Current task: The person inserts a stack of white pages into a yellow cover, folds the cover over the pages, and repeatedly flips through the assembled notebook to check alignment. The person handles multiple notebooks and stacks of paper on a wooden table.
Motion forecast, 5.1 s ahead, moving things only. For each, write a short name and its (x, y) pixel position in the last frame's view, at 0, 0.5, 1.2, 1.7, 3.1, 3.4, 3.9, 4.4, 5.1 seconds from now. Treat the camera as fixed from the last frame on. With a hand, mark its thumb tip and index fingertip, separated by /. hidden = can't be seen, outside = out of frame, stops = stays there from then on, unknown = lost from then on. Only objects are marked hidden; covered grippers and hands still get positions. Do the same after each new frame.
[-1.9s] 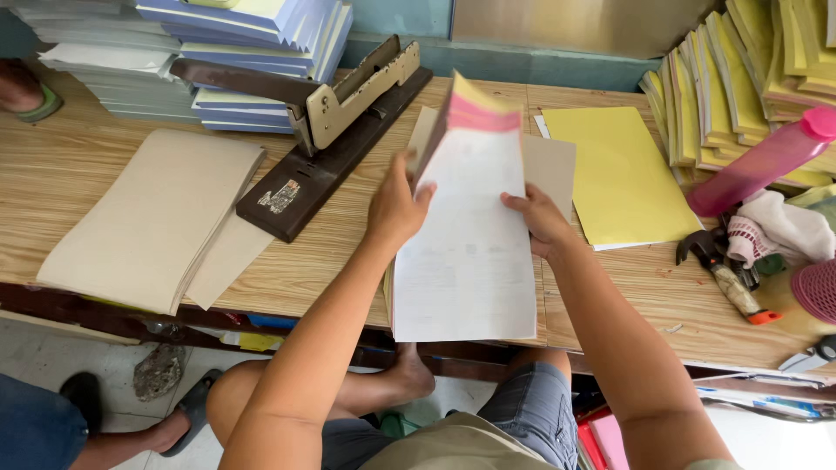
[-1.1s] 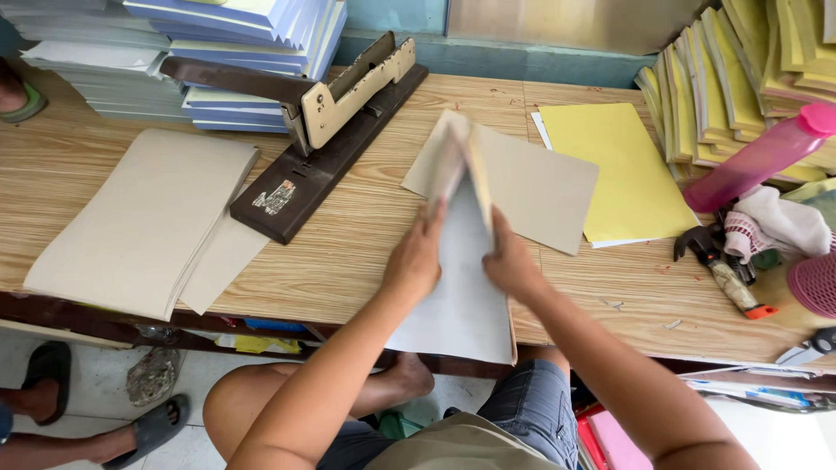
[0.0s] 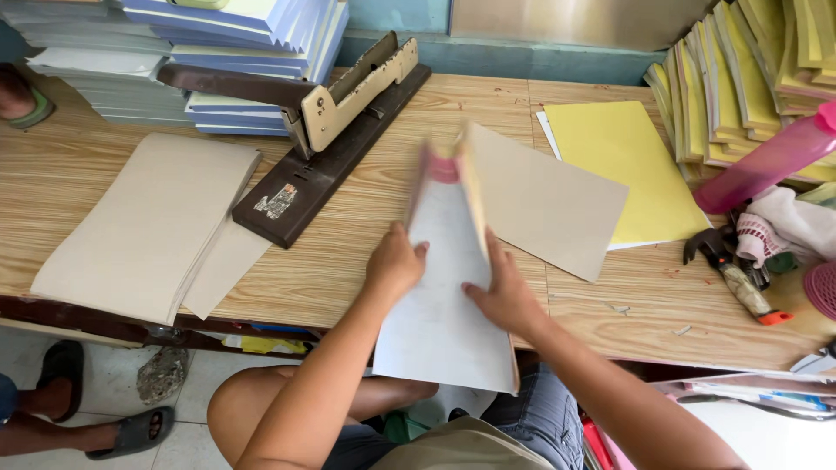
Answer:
stack of white, pink and yellow paper sheets: (447, 268) (466, 263) (491, 216) (480, 204) (492, 220) (480, 213) (483, 196) (465, 196) (491, 200)
left hand: (425, 246)/(402, 231) (426, 271)/(416, 234) (402, 208)/(340, 146) (406, 206)/(388, 183) (364, 250)/(364, 196) (399, 239)/(396, 201) (405, 242)/(387, 197) (398, 243)/(382, 204) (430, 235)/(436, 182)
right hand: (466, 287)/(488, 229) (495, 261)/(508, 229) (562, 191)/(559, 176) (535, 204)/(536, 204) (565, 235)/(545, 227) (513, 219)/(508, 229) (489, 246)/(486, 222) (486, 228)/(486, 224) (499, 218)/(488, 218)

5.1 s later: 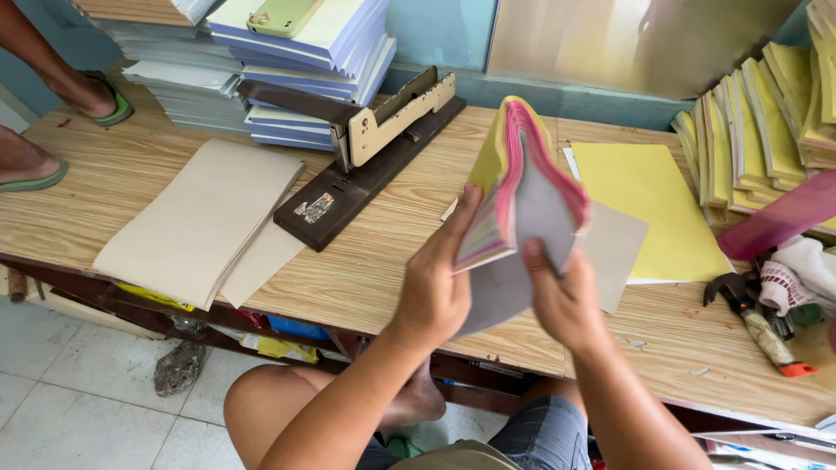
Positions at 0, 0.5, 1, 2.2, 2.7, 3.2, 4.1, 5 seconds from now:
stack of white, pink and yellow paper sheets: (522, 215) (522, 210) (494, 236) (501, 184) (490, 233) (491, 266) (499, 266) (492, 267)
left hand: (465, 241)/(475, 193) (443, 216)/(434, 186) (457, 213)/(459, 194) (367, 233)/(354, 220) (404, 268)/(403, 241) (398, 274)/(389, 255) (407, 286)/(404, 292) (383, 286)/(389, 288)
right hand: (528, 235)/(516, 235) (575, 213)/(568, 216) (548, 200)/(562, 123) (646, 135)/(643, 131) (535, 248)/(528, 250) (554, 292)/(560, 287) (566, 292)/(568, 295) (604, 297)/(609, 281)

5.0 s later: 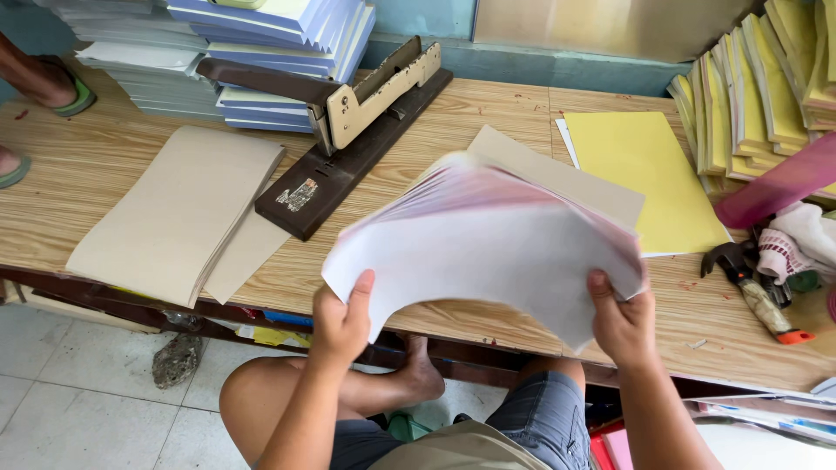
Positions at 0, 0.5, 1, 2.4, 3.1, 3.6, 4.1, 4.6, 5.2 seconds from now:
stack of white, pink and yellow paper sheets: (483, 245) (504, 213) (491, 212) (501, 232) (478, 231) (486, 252) (486, 250) (479, 211) (491, 246)
left hand: (369, 271)/(377, 272) (379, 245)/(372, 218) (396, 267)/(405, 230) (394, 230)/(365, 205) (382, 261)/(381, 240) (396, 260)/(382, 241) (397, 250)/(381, 220) (394, 246)/(381, 226) (396, 269)/(393, 259)
right hand: (599, 271)/(604, 254) (603, 252)/(610, 244) (584, 255)/(579, 252) (602, 228)/(611, 214) (558, 281)/(566, 264) (574, 264)/(580, 247) (589, 248)/(594, 221) (546, 247)/(554, 232) (561, 265)/(557, 275)

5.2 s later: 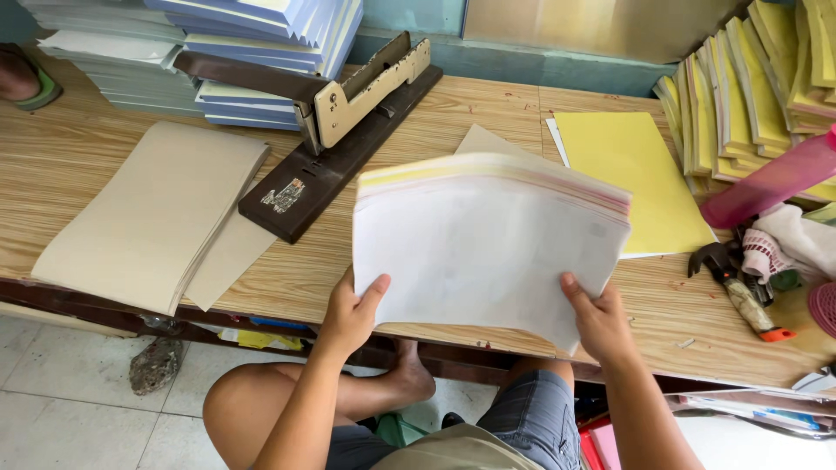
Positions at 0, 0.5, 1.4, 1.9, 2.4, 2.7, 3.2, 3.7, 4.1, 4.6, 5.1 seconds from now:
stack of white, pink and yellow paper sheets: (483, 251) (494, 232) (468, 194) (500, 150) (514, 172) (497, 173) (486, 198) (482, 259) (477, 275) (480, 239) (469, 235)
left hand: (387, 275)/(384, 264) (395, 249)/(381, 220) (397, 214)/(379, 189) (413, 155)/(408, 139) (427, 188)/(426, 151) (428, 181)/(427, 161) (456, 191)/(434, 169) (439, 254)/(443, 228) (439, 267)/(436, 232) (446, 223)/(442, 179) (435, 224)/(425, 203)
right hand: (554, 269)/(548, 279) (592, 239)/(632, 199) (513, 171)/(511, 158) (569, 136)/(566, 138) (572, 181)/(569, 171) (537, 176)/(533, 179) (519, 189)/(519, 192) (496, 234)/(511, 225) (498, 259)/(508, 231) (499, 226)/(510, 195) (500, 245)/(505, 213)

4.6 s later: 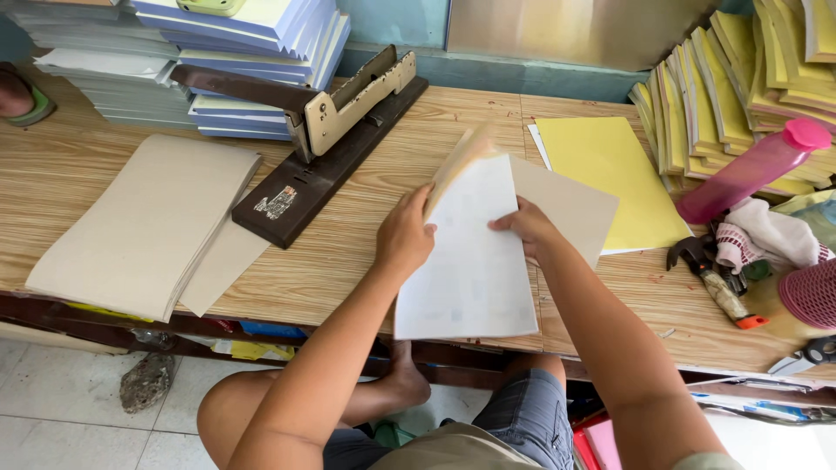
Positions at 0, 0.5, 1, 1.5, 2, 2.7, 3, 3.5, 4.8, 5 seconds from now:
stack of white, pink and yellow paper sheets: (468, 242) (458, 238) (443, 265) (439, 289) (465, 222) (487, 185) (490, 186) (494, 189) (472, 167) (473, 190)
left hand: (434, 226)/(429, 184) (424, 228)/(414, 208) (424, 251)/(404, 224) (426, 285)/(410, 253) (427, 252)/(401, 210) (398, 162)/(388, 115) (423, 164)/(411, 143) (404, 196)/(395, 162) (408, 171)/(401, 130) (395, 181)/(382, 152)
right hand: (486, 228)/(496, 198) (487, 247)/(492, 216) (477, 279)/(457, 231) (456, 323)/(445, 252) (502, 251)/(529, 202) (566, 170)/(571, 150) (551, 154)/(554, 149) (562, 198)/(550, 199) (507, 173)/(498, 186) (538, 179)/(536, 180)

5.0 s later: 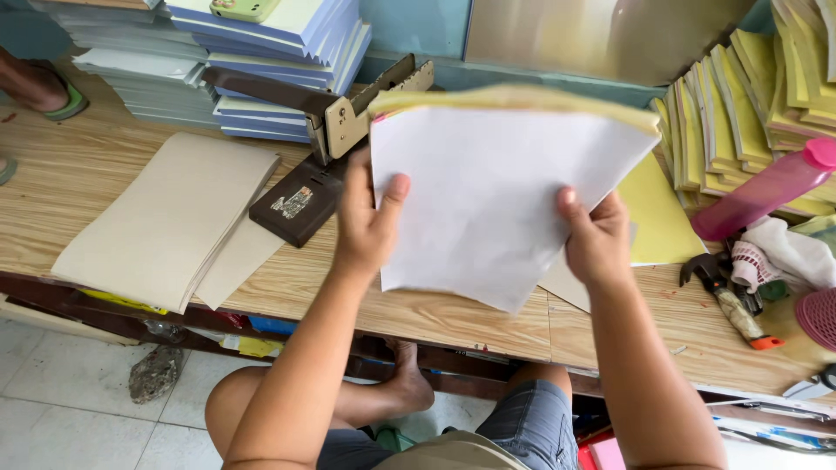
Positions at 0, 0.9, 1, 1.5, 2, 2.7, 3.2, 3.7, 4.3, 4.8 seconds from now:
stack of white, pink and yellow paper sheets: (490, 196) (447, 161) (459, 183) (475, 217) (469, 257) (483, 256) (472, 252) (476, 250) (480, 267) (475, 283)
left hand: (415, 184)/(403, 156) (410, 141)/(408, 137) (406, 142)/(393, 135) (441, 257)/(429, 243) (426, 274)/(400, 242) (429, 278)/(448, 242) (434, 294)/(399, 250) (440, 279)/(417, 255) (438, 314)/(427, 250) (437, 279)/(423, 243)
right hand: (554, 188)/(552, 189) (439, 260)/(484, 182) (478, 252)/(490, 189) (515, 252)/(514, 249) (499, 281)/(509, 273) (504, 284)/(512, 277) (509, 292)/(517, 277) (511, 293)/(524, 272) (515, 307)/(514, 277) (505, 297)/(516, 273)

